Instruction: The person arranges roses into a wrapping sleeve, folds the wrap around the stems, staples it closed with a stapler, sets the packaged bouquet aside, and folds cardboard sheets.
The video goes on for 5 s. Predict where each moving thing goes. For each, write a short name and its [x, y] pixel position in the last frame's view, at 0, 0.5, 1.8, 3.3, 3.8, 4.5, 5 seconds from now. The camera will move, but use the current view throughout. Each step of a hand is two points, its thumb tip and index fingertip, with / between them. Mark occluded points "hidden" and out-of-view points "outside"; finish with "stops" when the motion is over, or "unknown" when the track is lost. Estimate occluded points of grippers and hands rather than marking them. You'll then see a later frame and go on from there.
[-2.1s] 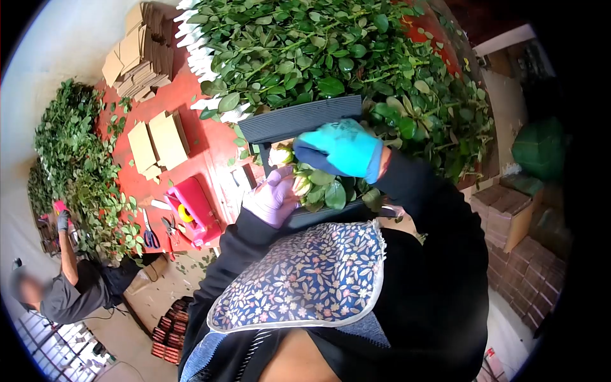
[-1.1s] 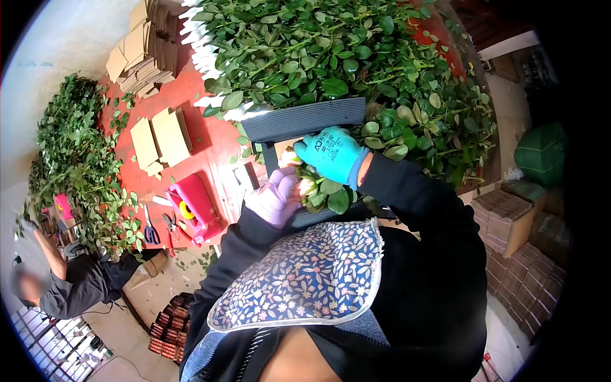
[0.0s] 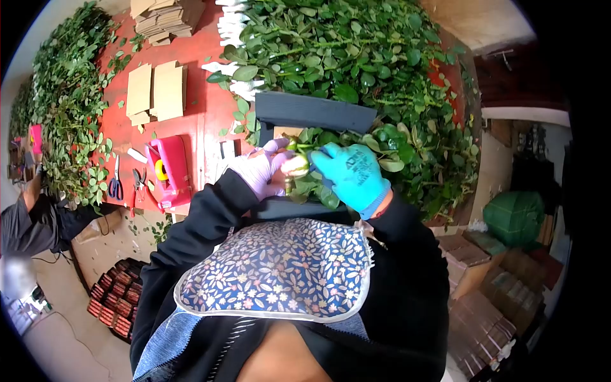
bunch of pink roses: [320, 167] [314, 167] [313, 165] [319, 164] [350, 152] stops
brown cardboard sheet: hidden hidden hidden [160, 89] [299, 154] [290, 165] [291, 154]
left hand: [280, 188]/[293, 154] [279, 190]/[291, 155] [279, 191]/[293, 139] [178, 115]/[148, 92] [277, 186]/[287, 172] [283, 164]/[283, 142] [290, 158]/[269, 146]
right hand: [325, 167]/[317, 153] [305, 143]/[302, 128] [307, 152]/[306, 136] [317, 166]/[316, 141] [301, 163]/[296, 146] [314, 177]/[318, 160] [307, 153]/[315, 154]

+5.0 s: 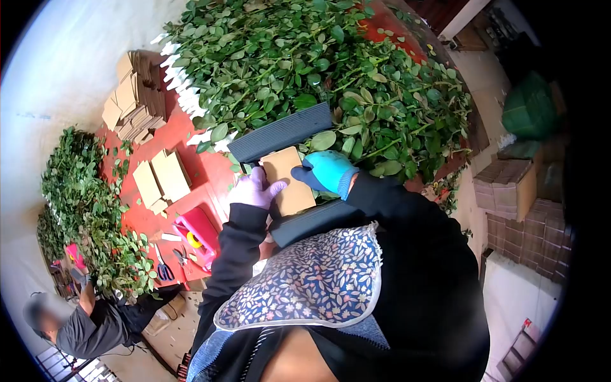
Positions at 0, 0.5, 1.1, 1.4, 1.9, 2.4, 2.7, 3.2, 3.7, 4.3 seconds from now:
black corrugated wrap with clear film: [282, 136] [282, 136] [298, 225] [296, 222] [311, 207] [302, 188] [301, 172] [302, 162] [297, 159] [280, 170]
brown cardboard sheet: [288, 180] [291, 181] [292, 176] [293, 181] [290, 176] [271, 167] [271, 167] [271, 167] hidden hidden
left hand: [285, 184]/[263, 183] [294, 193]/[277, 171] [294, 193]/[273, 172] [296, 197]/[275, 177] [291, 207]/[277, 193] [301, 217]/[289, 188] [290, 181]/[281, 162] [281, 163]/[277, 152] [293, 170]/[290, 168] [249, 182]/[241, 179]
right hand: [295, 172]/[306, 169] [298, 175]/[310, 170] [333, 214]/[322, 203] [323, 212]/[319, 205] [306, 187]/[314, 182] [280, 164]/[280, 141] [273, 156]/[264, 128] [267, 159]/[277, 145] [287, 168]/[290, 159] [299, 179]/[299, 174]

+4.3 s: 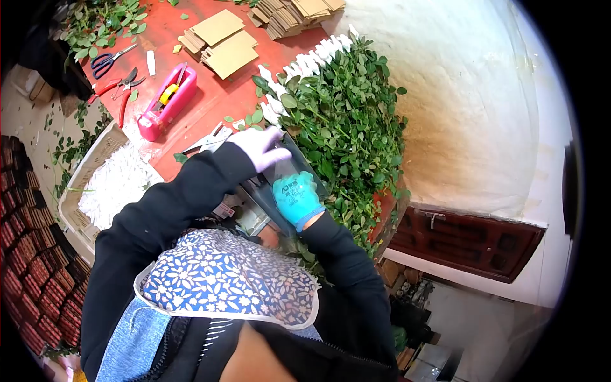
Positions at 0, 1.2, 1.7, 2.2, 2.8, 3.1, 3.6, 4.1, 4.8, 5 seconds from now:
black corrugated wrap with clear film: [284, 172] [279, 181] [279, 180] [282, 184] [283, 180] [281, 180] [286, 185] [292, 188] stops
silver plier stapler: [210, 141] [210, 141] [210, 141] [210, 141] hidden hidden hidden [223, 146] [256, 148] [262, 147]
left hand: [282, 155]/[274, 143] [253, 148]/[250, 149] [250, 149]/[255, 150] [253, 161]/[249, 155] [252, 155]/[251, 152] [254, 151]/[252, 148] [255, 158]/[250, 158] [207, 169]/[214, 127] [224, 164]/[246, 150] [230, 156]/[250, 147]
right hand: [283, 191]/[285, 190] [263, 202]/[268, 175] [264, 202]/[263, 175] [265, 202]/[264, 176] [262, 196]/[280, 174] [264, 193]/[272, 171] [267, 195]/[271, 170] [270, 199]/[273, 172] stops

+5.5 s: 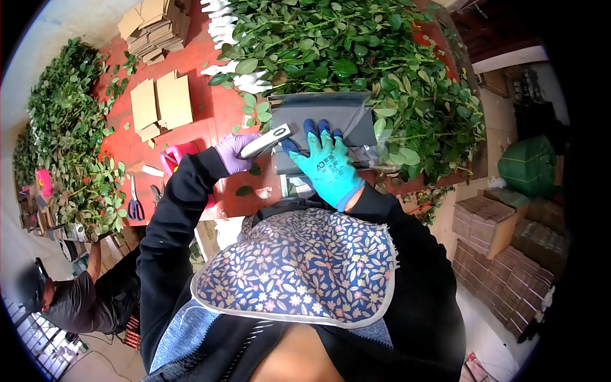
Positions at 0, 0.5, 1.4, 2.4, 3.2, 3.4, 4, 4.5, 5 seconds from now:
black corrugated wrap with clear film: [323, 129] [321, 131] [312, 136] [321, 130] [315, 131] [310, 139] [296, 163] [311, 155] [327, 138]
silver plier stapler: [264, 141] [261, 152] [263, 155] [252, 186] [233, 148] [236, 130] [223, 138] [217, 141] [297, 115]
left hand: [248, 165]/[266, 141] [245, 170]/[268, 150] [247, 171]/[253, 160] [250, 175]/[252, 164] [222, 147]/[224, 134] [240, 150]/[241, 135] [239, 146]/[237, 157] [223, 158]/[238, 142] [307, 134]/[311, 120]
right hand: [311, 158]/[286, 140] [315, 176]/[300, 161] [356, 144]/[354, 120] [364, 125]/[358, 111] [360, 129]/[354, 114] [357, 139]/[353, 124] [347, 171]/[342, 153] [358, 157]/[353, 144] [375, 109]/[371, 83]

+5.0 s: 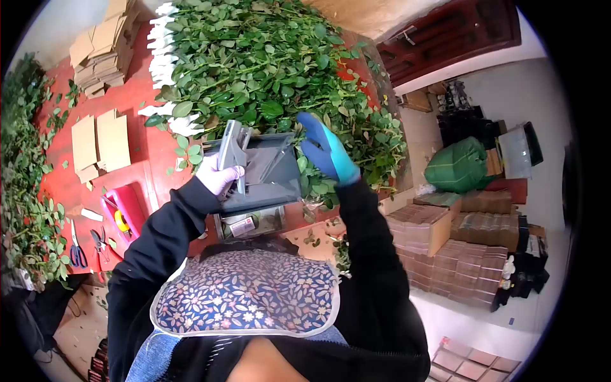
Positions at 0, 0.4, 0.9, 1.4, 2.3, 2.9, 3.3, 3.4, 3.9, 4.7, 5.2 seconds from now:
black corrugated wrap with clear film: [258, 174] [229, 178] [220, 184] [233, 176] [247, 164] [235, 169] [235, 169] [234, 168] [237, 172] [239, 181] [239, 180]
silver plier stapler: [232, 155] [199, 154] [190, 160] [200, 157] [216, 162] [315, 163] [341, 175] [340, 181] [311, 189] [304, 195] [298, 193]
left hand: [240, 171]/[243, 158] [205, 173]/[211, 160] [195, 176]/[201, 162] [204, 172]/[210, 156] [210, 170]/[224, 153] [243, 204]/[252, 157] [242, 201]/[254, 173] [243, 201]/[255, 174] [248, 202]/[259, 177] [253, 208]/[260, 180] [251, 207]/[260, 179]
right hand: [301, 144]/[298, 122] [279, 147]/[274, 141] [310, 199]/[314, 173] [280, 189]/[286, 172] [214, 202]/[239, 153] [313, 180]/[298, 158] [336, 192]/[326, 163] [340, 197]/[323, 167] [320, 208]/[310, 191] [315, 206]/[304, 197] [309, 205]/[311, 199]

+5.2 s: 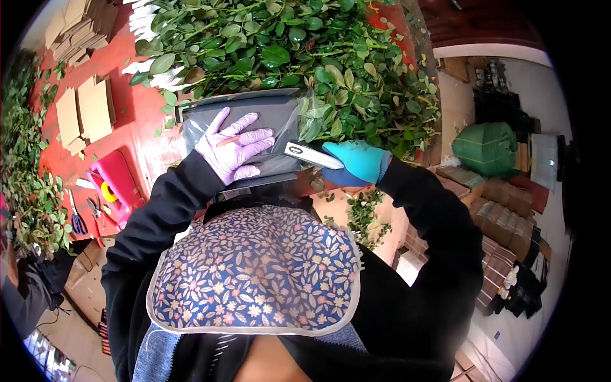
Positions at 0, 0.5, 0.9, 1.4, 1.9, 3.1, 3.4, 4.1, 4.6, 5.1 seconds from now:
black corrugated wrap with clear film: [246, 137] [227, 136] stops
silver plier stapler: [315, 156] [279, 173] [200, 175] [143, 192] [147, 176] stops
strip of clear tape: hidden hidden hidden hidden hidden [143, 258] [161, 249] [270, 138] [281, 158] [280, 170]
left hand: [260, 172]/[270, 138] [243, 205]/[268, 147] [199, 180]/[208, 148] [159, 194]/[147, 189] [127, 188]/[120, 191] [162, 276]/[165, 278] [179, 266]/[183, 267] [271, 180]/[274, 188] [293, 196]/[298, 204] [287, 198]/[294, 201]
right hand: [328, 171]/[330, 164] [313, 181]/[300, 156] [317, 100]/[299, 92] [319, 133]/[307, 126] [285, 152]/[293, 137] [116, 223]/[120, 228] [145, 227]/[148, 224] [261, 86]/[254, 93] [268, 117]/[278, 112] [311, 158]/[299, 156]

